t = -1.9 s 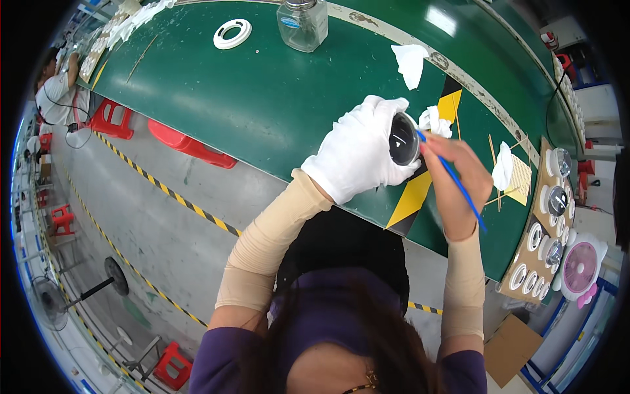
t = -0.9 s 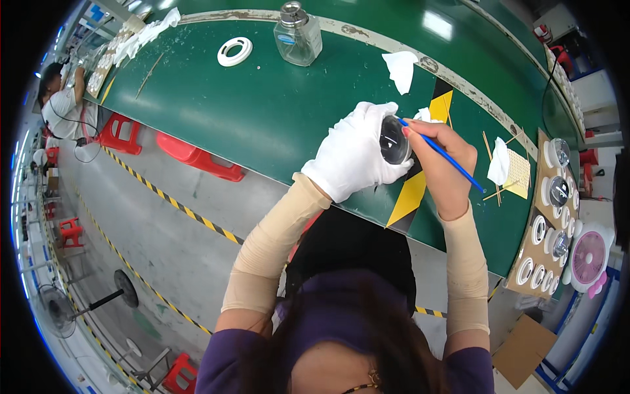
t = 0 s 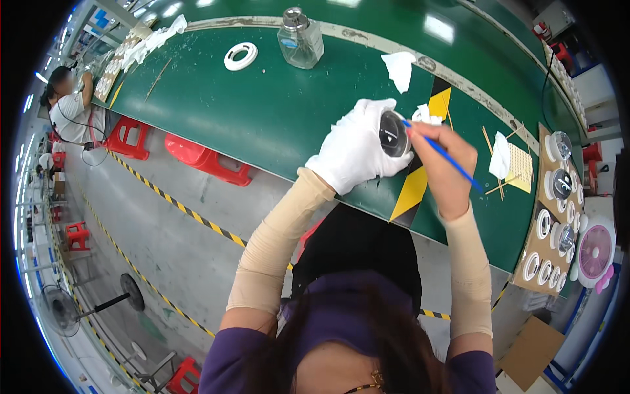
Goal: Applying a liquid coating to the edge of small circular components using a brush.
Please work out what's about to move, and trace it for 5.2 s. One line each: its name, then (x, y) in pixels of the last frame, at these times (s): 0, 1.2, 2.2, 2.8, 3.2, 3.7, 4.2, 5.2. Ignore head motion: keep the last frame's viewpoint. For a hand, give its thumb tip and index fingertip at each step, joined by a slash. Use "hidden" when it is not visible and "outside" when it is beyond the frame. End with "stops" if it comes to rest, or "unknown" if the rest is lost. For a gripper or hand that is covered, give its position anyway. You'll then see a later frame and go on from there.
thin blue plastic tool: (442, 154) (440, 136) (443, 154) (442, 147) (445, 159) (440, 147) (446, 153) (447, 158)
right hand: (413, 138)/(414, 129) (413, 118)/(416, 135) (415, 133)/(422, 150) (414, 128)/(419, 150) (418, 130)/(422, 156) (417, 127)/(421, 153) (418, 130)/(423, 156) (415, 137)/(419, 150)

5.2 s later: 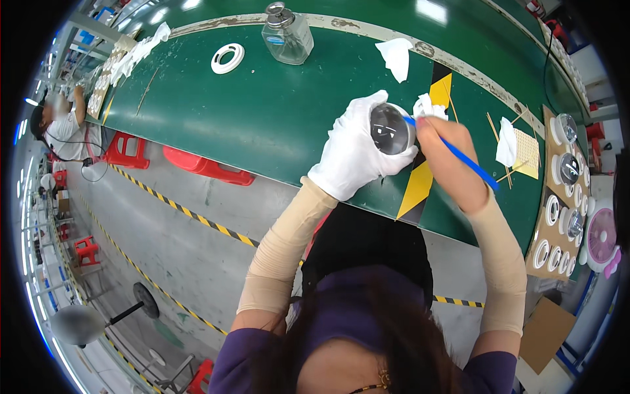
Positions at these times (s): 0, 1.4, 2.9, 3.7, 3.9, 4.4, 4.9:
thin blue plastic tool: (453, 151) (421, 197) (424, 175) (434, 165) (426, 176) (430, 199) (413, 182)
left hand: (411, 155)/(380, 96) (400, 157)/(392, 102) (398, 151)/(389, 96) (400, 157)/(383, 90) (396, 154)/(408, 118) (398, 152)/(391, 106) (401, 156)/(390, 100)
right hand: (418, 130)/(423, 143) (406, 157)/(411, 179) (405, 137)/(409, 156) (437, 186)/(438, 172) (437, 201)/(439, 193) (404, 169)/(412, 160) (401, 156)/(406, 146)

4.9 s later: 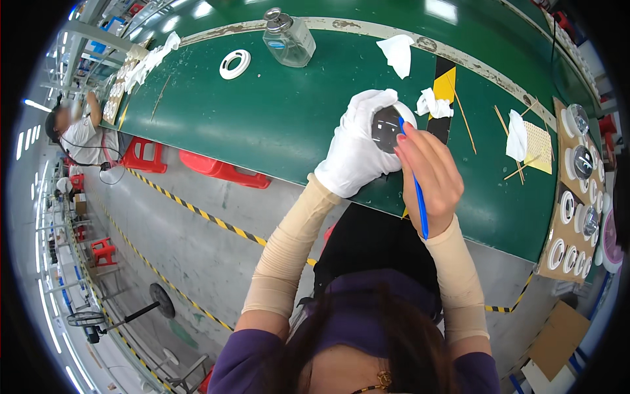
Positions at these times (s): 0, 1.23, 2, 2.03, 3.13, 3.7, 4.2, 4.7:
thin blue plastic tool: (415, 178) (417, 183) (413, 200) (408, 201) (417, 143) (475, 132) (440, 182) (438, 155)
right hand: (403, 152)/(406, 142) (408, 157)/(406, 146) (398, 173)/(399, 163) (394, 174)/(395, 165) (412, 126)/(418, 127) (464, 114)/(442, 118) (415, 159)/(420, 147) (422, 146)/(421, 138)

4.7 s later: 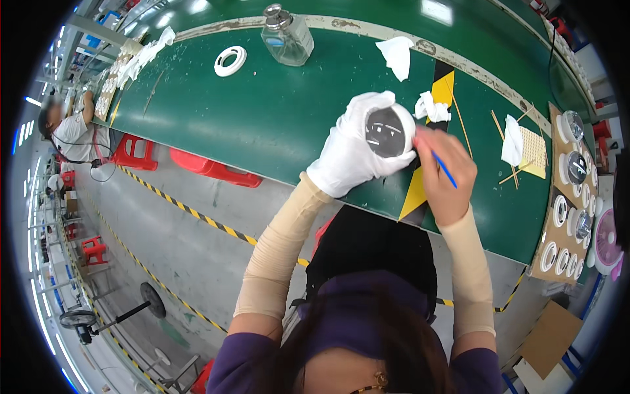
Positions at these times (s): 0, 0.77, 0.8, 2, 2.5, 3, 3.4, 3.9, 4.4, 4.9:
clear dome with white rim: (388, 132) (392, 128) (392, 128) (396, 129) (397, 126) (400, 127) (403, 128) (401, 131) (394, 127) (394, 131)
thin blue plastic tool: (436, 159) (420, 198) (420, 198) (484, 185) (405, 192) (457, 178) (447, 184) (433, 191) (433, 173) (430, 197)
left hand: (405, 159)/(387, 97) (402, 162)/(394, 102) (402, 159)/(393, 101) (416, 150)/(389, 96) (415, 148)/(386, 93) (415, 149)/(385, 93) (416, 151)/(387, 92) (411, 153)/(388, 95) (410, 147)/(383, 95) (410, 156)/(390, 97)
right hand: (420, 149)/(420, 141) (404, 172)/(407, 160) (404, 172)/(406, 160) (447, 154)/(442, 136) (432, 155)/(418, 126) (432, 143)/(430, 130) (423, 156)/(423, 145) (419, 158)/(421, 150) (417, 144)/(419, 137) (413, 168)/(416, 161)

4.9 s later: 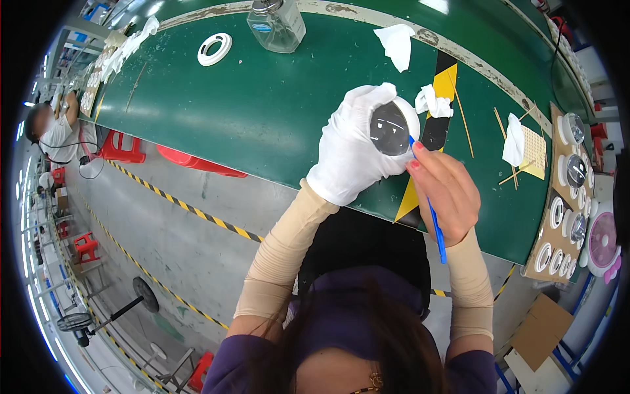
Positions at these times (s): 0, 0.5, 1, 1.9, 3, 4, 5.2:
thin blue plastic tool: (430, 201) (426, 172) (427, 200) (427, 201) (449, 186) (435, 197) (473, 157)
right hand: (412, 168)/(418, 163) (405, 143)/(410, 133) (413, 166)/(415, 156) (412, 166)/(412, 156) (422, 153)/(422, 149) (408, 143)/(422, 161) (421, 123)/(438, 135)

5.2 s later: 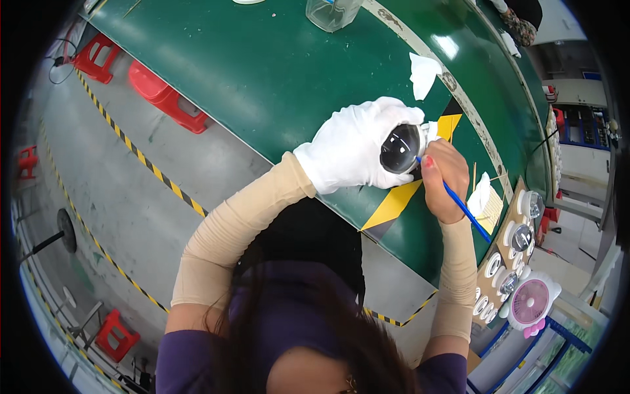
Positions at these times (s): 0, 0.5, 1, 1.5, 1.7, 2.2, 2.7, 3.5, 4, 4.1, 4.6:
clear dome with white rim: (402, 149) (398, 144) (397, 144) (395, 138) (392, 135) (393, 138) (390, 139) (385, 129) stops
thin blue plastic tool: (455, 198) (453, 186) (446, 206) (471, 164) (465, 170) (462, 150) (461, 169) (457, 153) (459, 159) (460, 165) (453, 168)
left hand: (404, 175)/(414, 116) (402, 171)/(414, 113) (402, 173)/(413, 111) (400, 178)/(405, 101) (401, 174)/(397, 97) (404, 176)/(401, 103) (400, 174)/(400, 106) (397, 165)/(397, 98) (394, 169)/(399, 99) stops
right hand: (422, 152)/(431, 167) (417, 140)/(425, 159) (416, 154)/(422, 172) (440, 127)/(435, 118) (435, 146)/(435, 134) (423, 134)/(420, 125) (420, 157)/(419, 154) (422, 141)/(416, 137) (427, 142)/(419, 136) (426, 148)/(417, 142) (422, 146)/(414, 144)

